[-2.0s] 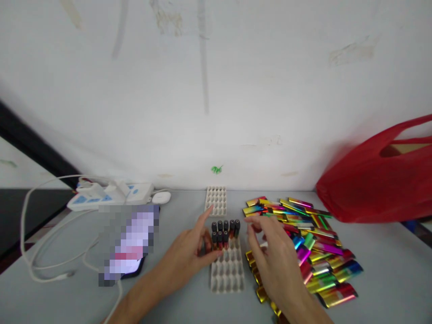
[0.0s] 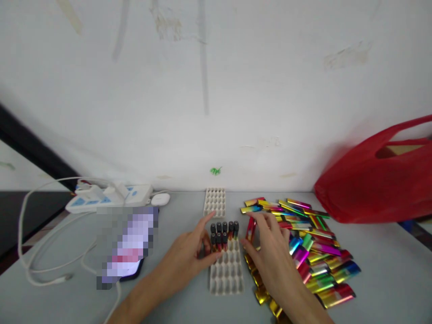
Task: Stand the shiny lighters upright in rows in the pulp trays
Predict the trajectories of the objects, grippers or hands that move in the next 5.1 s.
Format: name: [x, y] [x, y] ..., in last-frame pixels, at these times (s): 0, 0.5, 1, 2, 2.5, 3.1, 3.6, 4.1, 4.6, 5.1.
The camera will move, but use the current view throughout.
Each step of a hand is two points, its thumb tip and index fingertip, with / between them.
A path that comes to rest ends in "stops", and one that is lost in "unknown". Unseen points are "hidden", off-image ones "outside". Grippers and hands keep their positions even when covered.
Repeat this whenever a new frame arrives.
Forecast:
red and gold lighter: [250, 229] [248, 230] [257, 228] [255, 233] [258, 237] [252, 244] [254, 241] [254, 234] [240, 239] [232, 244]
left hand: [218, 252]/[216, 213] [219, 253]/[220, 218] [221, 253]/[221, 228] [223, 249]/[220, 241] [222, 250]/[219, 233] [222, 249]/[219, 241] [221, 250]/[219, 235] [221, 249]/[218, 229] stops
right hand: [250, 237]/[246, 216] [242, 226]/[243, 223] [250, 217]/[245, 228] [254, 216]/[251, 248] [256, 219]/[259, 254] [247, 231]/[255, 259] [249, 223]/[251, 256] [258, 223]/[247, 230] [238, 234]/[235, 235] [233, 247]/[227, 237]

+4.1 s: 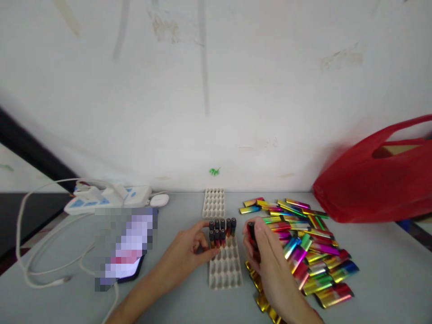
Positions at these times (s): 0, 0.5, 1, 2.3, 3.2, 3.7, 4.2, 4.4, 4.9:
red and gold lighter: [252, 234] [239, 239] [231, 244] [228, 243] [229, 236] stops
blue and gold lighter: [250, 209] [250, 209] [250, 209] [250, 209] [250, 209] [249, 211] [248, 221] [246, 231] [245, 228]
right hand: [256, 223]/[245, 230] [237, 234]/[234, 235] [232, 247]/[226, 237] [229, 247]/[224, 238] [249, 231]/[242, 217] [246, 236]/[236, 218] [246, 234]/[237, 229] [247, 235]/[240, 227] [251, 235]/[241, 225]

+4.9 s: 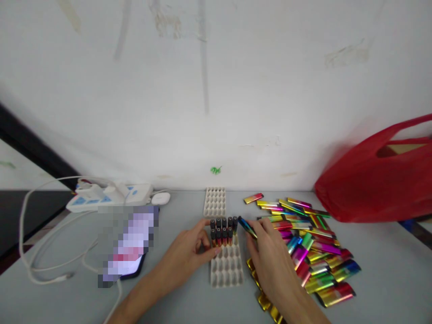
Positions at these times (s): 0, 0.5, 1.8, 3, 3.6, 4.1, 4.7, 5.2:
blue and gold lighter: [247, 227] [260, 225] [252, 234] [253, 241] [253, 241] [254, 235] [254, 228] [243, 232]
left hand: [221, 248]/[218, 231] [221, 248]/[219, 232] [221, 248]/[218, 231] [221, 248]/[215, 245] [222, 248]/[215, 245] [221, 248]/[216, 243] [221, 248]/[215, 243] [221, 248]/[217, 235]
right hand: [253, 234]/[243, 224] [248, 227]/[250, 231] [251, 217]/[243, 240] [248, 222]/[253, 257] [249, 224]/[250, 257] unknown

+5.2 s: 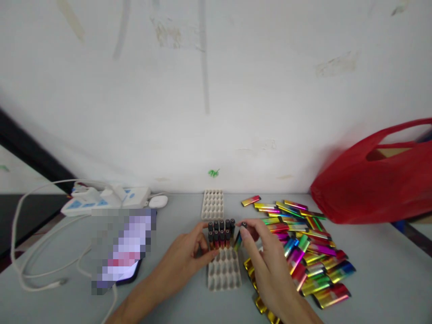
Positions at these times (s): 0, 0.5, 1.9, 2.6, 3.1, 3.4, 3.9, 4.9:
red and gold lighter: hidden [277, 229] [277, 229] [277, 223] [276, 220] [274, 219] [273, 221] [251, 220]
left hand: [218, 251]/[215, 239] [219, 252]/[214, 241] [219, 251]/[216, 236] [218, 252]/[215, 236] [217, 250]/[214, 225] [219, 247]/[216, 227] [218, 245]/[213, 226] [219, 245]/[214, 230]
right hand: [243, 229]/[236, 229] [239, 239]/[232, 236] [237, 242]/[229, 237] [263, 230]/[254, 222] [281, 229]/[275, 224] [281, 229]/[275, 224] [278, 229]/[274, 224] [247, 218]/[250, 223]

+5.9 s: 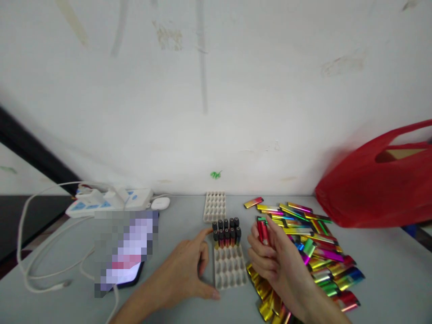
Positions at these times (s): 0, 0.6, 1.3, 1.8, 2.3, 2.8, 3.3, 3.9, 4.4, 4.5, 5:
red and gold lighter: [263, 230] [258, 235] [250, 244] [249, 244] [250, 247] [248, 251] [248, 250] [249, 251] stops
left hand: [222, 304]/[219, 233] [218, 293]/[219, 231] [220, 292]/[217, 230] [220, 297]/[219, 233] stops
right hand: [263, 217]/[257, 239] [259, 217]/[253, 237] [249, 223]/[247, 257] [250, 223]/[245, 257] [246, 229]/[246, 260] [239, 231]/[245, 264] [239, 234]/[247, 264] [242, 242]/[249, 266] [242, 237]/[248, 269] [241, 237]/[247, 268] [240, 241]/[246, 269]

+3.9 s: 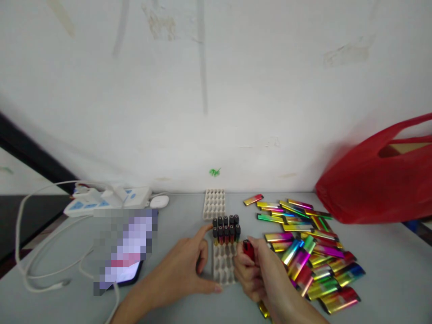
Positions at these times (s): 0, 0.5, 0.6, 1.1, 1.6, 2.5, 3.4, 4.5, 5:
red and gold lighter: [249, 250] [247, 252] [247, 251] [247, 253] [245, 254] [223, 264] [222, 256] [216, 246] [216, 246]
green and gold lighter: [269, 218] [269, 218] [269, 218] [269, 218] [269, 218] [269, 218] [269, 218] hidden [246, 222]
right hand: [241, 241]/[249, 265] [241, 236]/[247, 268] [241, 235]/[247, 267] [239, 240]/[246, 268] [237, 235]/[241, 268] [216, 271]/[206, 269] [219, 266]/[216, 255] [258, 230]/[250, 215] [257, 234]/[240, 223]

